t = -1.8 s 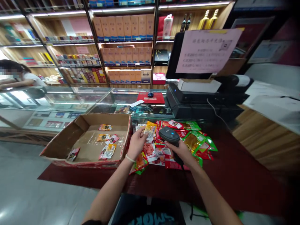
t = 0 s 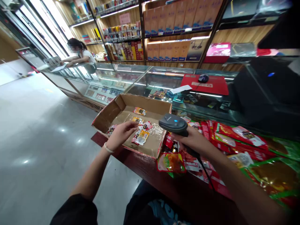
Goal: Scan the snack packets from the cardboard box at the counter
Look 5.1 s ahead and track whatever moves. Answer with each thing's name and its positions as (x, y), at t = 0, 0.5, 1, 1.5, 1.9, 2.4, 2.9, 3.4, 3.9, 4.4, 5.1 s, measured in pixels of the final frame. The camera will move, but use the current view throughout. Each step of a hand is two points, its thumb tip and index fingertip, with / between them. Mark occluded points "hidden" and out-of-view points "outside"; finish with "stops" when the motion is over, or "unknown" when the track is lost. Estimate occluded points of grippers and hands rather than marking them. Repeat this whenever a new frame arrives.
black handheld barcode scanner: (174, 124) (168, 122) (177, 122) (197, 133) (217, 145) (252, 151) (244, 146) (183, 123) (149, 111) (150, 112) (152, 112)
yellow and white snack packet: (142, 137) (142, 137) (149, 125) (164, 118) (183, 126) (200, 138) (200, 138) hidden hidden hidden hidden
pink and white snack packet: (136, 137) (136, 137) (136, 137) (136, 137) (136, 137) (136, 137) (136, 137) (136, 137) (136, 137) (136, 141) (137, 118)
left hand: (137, 129)/(140, 125) (140, 137)/(147, 133) (147, 124)/(145, 124) (161, 121)/(159, 115) (174, 128)/(174, 121) (187, 132)/(186, 129) (188, 141)/(191, 138) (141, 127)/(142, 124) (133, 141)/(139, 133) (137, 136)/(139, 135) (133, 118)/(135, 119)
right hand: (170, 136)/(172, 135) (165, 133)/(166, 130) (172, 134)/(173, 131) (189, 145)/(194, 148) (209, 159)/(207, 154) (242, 165)/(239, 164) (233, 158)/(232, 159) (178, 135)/(182, 134) (149, 119)/(151, 117) (150, 120)/(153, 120) (150, 120)/(155, 120)

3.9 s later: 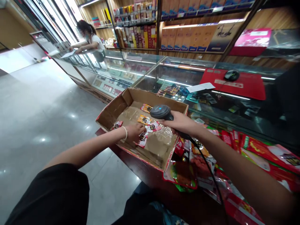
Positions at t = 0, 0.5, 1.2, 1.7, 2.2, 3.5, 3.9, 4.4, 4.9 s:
black handheld barcode scanner: (161, 113) (162, 114) (165, 115) (188, 117) (248, 138) (166, 108) (161, 110) (162, 111) (170, 113)
pink and white snack packet: (142, 140) (141, 143) (145, 121) (160, 114) (203, 128) hidden hidden hidden hidden
yellow and white snack packet: (144, 120) (144, 120) (144, 120) (144, 120) (144, 120) (144, 120) (144, 120) (144, 119) (145, 113)
left hand: (138, 142)/(145, 133) (143, 137)/(145, 136) (141, 118)/(144, 120) (150, 111)/(148, 111) (183, 121)/(184, 120) (141, 116)/(142, 113) (139, 124)/(145, 116) (141, 123)/(141, 123) (145, 115)/(146, 113)
right hand: (160, 124)/(162, 120) (161, 124)/(164, 124) (161, 124)/(167, 125) (182, 130)/(186, 133) (241, 156)/(238, 154) (163, 120)/(167, 118) (158, 120)/(163, 121) (159, 120)/(165, 122) (167, 123)/(172, 125)

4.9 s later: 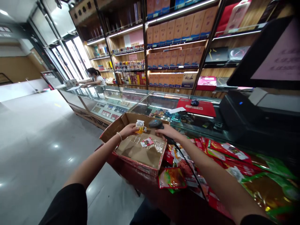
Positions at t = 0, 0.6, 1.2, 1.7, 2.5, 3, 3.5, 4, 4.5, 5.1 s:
black handheld barcode scanner: (156, 124) (185, 134) (223, 145) (217, 144) (154, 126) (154, 127) (163, 126) (183, 130) (196, 139) (234, 146)
yellow and white snack packet: (140, 127) (161, 126) (186, 137) (185, 142) hidden hidden hidden hidden hidden hidden
pink and white snack packet: (147, 142) (147, 142) (147, 142) (147, 142) (148, 142) (147, 142) (141, 124) (157, 126) (167, 128) (180, 164)
left hand: (140, 128)/(141, 128) (161, 135)/(163, 125) (181, 142)/(184, 136) (175, 134)/(177, 131) (145, 144)/(145, 139) (145, 144)/(145, 141) (141, 122)/(145, 123) (158, 126)/(159, 123) (170, 131)/(170, 126) (195, 146)/(197, 144)
right hand: (155, 131)/(158, 133) (183, 145)/(184, 144) (218, 156)/(220, 160) (213, 155)/(216, 158) (153, 133)/(156, 133) (154, 134)/(156, 134) (160, 134)/(163, 136) (180, 140)/(182, 143) (192, 149)/(195, 152) (226, 156)/(226, 158)

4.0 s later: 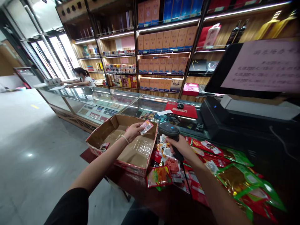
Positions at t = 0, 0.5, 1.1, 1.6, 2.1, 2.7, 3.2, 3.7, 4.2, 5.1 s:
black handheld barcode scanner: (169, 130) (179, 137) (208, 142) (172, 131) (146, 125) (145, 126) (149, 124) (162, 127) (162, 129) (267, 161)
pink and white snack packet: (146, 127) (155, 129) (167, 163) (180, 200) stops
yellow and white snack packet: (132, 130) (132, 130) (132, 130) (132, 130) (132, 130) (133, 130) (132, 126) (141, 121) (144, 123) (218, 170)
left hand: (146, 127)/(147, 124) (157, 131)/(157, 127) (179, 144)/(181, 143) (139, 128)/(138, 126) (128, 128)/(128, 126) (133, 132)/(131, 130) (131, 124)/(131, 123) (135, 120)/(138, 120) (142, 126)/(139, 116) (209, 150)/(208, 149)
right hand: (166, 138)/(168, 142) (176, 146)/(179, 149) (202, 150)/(203, 153) (170, 140)/(173, 142) (144, 132)/(147, 133) (143, 131)/(146, 132) (146, 131)/(149, 132) (158, 134)/(160, 137) (159, 137)/(162, 139) (254, 167)/(252, 170)

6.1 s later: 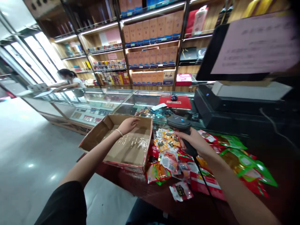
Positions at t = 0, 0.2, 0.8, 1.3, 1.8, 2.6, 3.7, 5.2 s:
black handheld barcode scanner: (179, 124) (154, 120) (138, 123) (141, 119) (165, 123) (198, 131) (163, 125) (144, 125)
pink and white snack packet: (127, 129) (127, 129) (128, 129) (130, 120) (140, 114) (168, 129) hidden hidden
pink and white snack packet: (100, 150) (100, 150) (100, 150) (100, 150) (100, 150) (100, 150) hidden (120, 132)
left hand: (138, 124)/(140, 121) (125, 124)/(127, 122) (126, 134)/(127, 130) (131, 124)/(131, 122) (141, 116)/(140, 114) (165, 130)/(164, 130) (131, 130)/(133, 128) (119, 130)/(120, 129)
right hand: (175, 132)/(177, 135) (151, 128)/(154, 130) (137, 130)/(140, 131) (140, 127)/(142, 129) (161, 132)/(165, 135) (193, 140)/(195, 143) (160, 135)/(164, 136) (142, 133)/(144, 135)

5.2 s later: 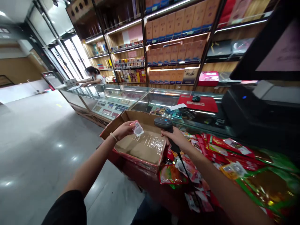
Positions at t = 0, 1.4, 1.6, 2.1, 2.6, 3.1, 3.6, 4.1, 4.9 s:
black handheld barcode scanner: (164, 124) (257, 177) (253, 174) (274, 169) (286, 178) outside (289, 180) (223, 171) (222, 159)
pink and white snack packet: (138, 128) (189, 155) hidden hidden hidden hidden hidden hidden hidden
pink and white snack packet: (237, 146) (237, 146) (237, 146) (237, 146) (237, 146) (244, 149) (198, 141) (192, 147) (162, 126)
left hand: (137, 126)/(137, 124) (184, 150)/(188, 149) (185, 152)/(188, 150) (191, 142)/(193, 139) (192, 146)/(192, 143) (244, 159)/(257, 154) (198, 140)/(198, 137) (187, 141)/(191, 138) (161, 125)/(160, 122)
right hand: (161, 131)/(163, 134) (247, 188)/(242, 190) (243, 185)/(238, 185) (259, 176)/(252, 177) (269, 181)/(261, 182) outside/(289, 188) (269, 184)/(260, 185) (216, 181)/(217, 180) (213, 167)/(209, 168)

